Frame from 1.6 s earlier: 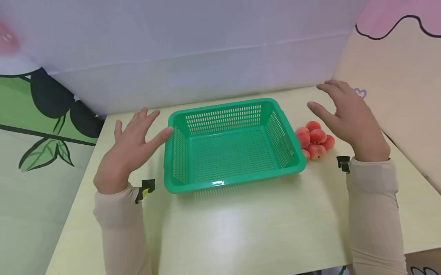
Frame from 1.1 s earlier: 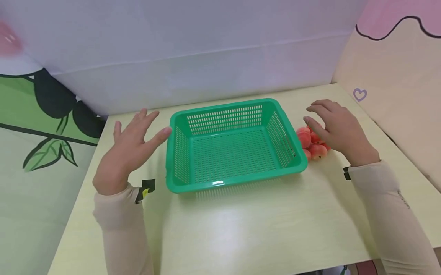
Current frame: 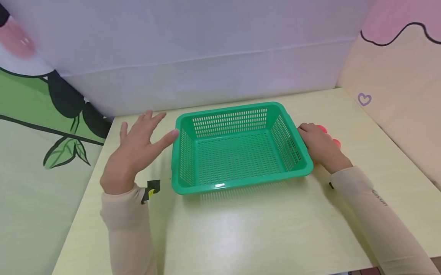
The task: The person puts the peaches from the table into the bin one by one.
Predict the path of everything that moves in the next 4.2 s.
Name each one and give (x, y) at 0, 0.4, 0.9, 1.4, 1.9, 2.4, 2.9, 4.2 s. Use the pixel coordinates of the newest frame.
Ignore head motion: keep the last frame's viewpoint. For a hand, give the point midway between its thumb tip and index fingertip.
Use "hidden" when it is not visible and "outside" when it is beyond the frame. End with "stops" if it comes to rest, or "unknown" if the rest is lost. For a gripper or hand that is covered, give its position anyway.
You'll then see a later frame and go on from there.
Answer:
left hand: (166, 123) (209, 146) (220, 162) (214, 177) (216, 183) (211, 188) stops

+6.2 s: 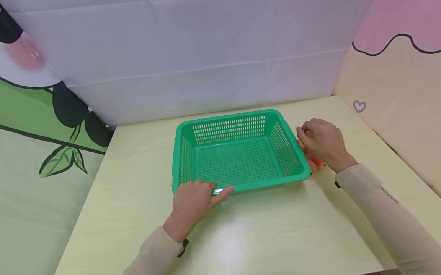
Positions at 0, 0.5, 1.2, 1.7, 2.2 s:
red-orange peach: (308, 134) (300, 130) (274, 120) (254, 118) (241, 118)
right hand: (293, 133) (285, 130) (260, 121) (241, 118) (228, 120)

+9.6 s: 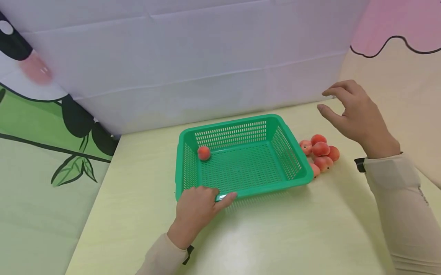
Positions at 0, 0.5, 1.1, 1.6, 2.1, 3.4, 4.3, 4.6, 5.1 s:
red-orange peach: (321, 149) (321, 149) (321, 149) (318, 146) (317, 147) (316, 149) (321, 143) (324, 140) (316, 131)
right hand: (315, 102) (311, 121) (304, 139) (302, 145) (302, 148) (302, 150) (307, 144) (308, 139) (300, 132)

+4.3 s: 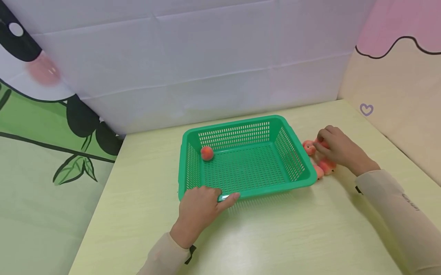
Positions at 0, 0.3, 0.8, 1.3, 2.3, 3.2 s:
red-orange peach: (325, 144) (327, 142) (320, 132) (308, 124) (277, 110) hidden
right hand: (310, 145) (312, 140) (304, 133) (290, 125) (261, 108) unknown

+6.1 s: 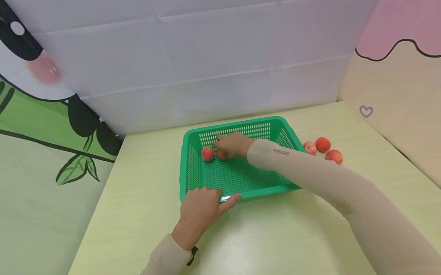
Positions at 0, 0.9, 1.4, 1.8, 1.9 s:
right hand: (213, 152) (214, 152) (213, 140) (228, 115) unknown

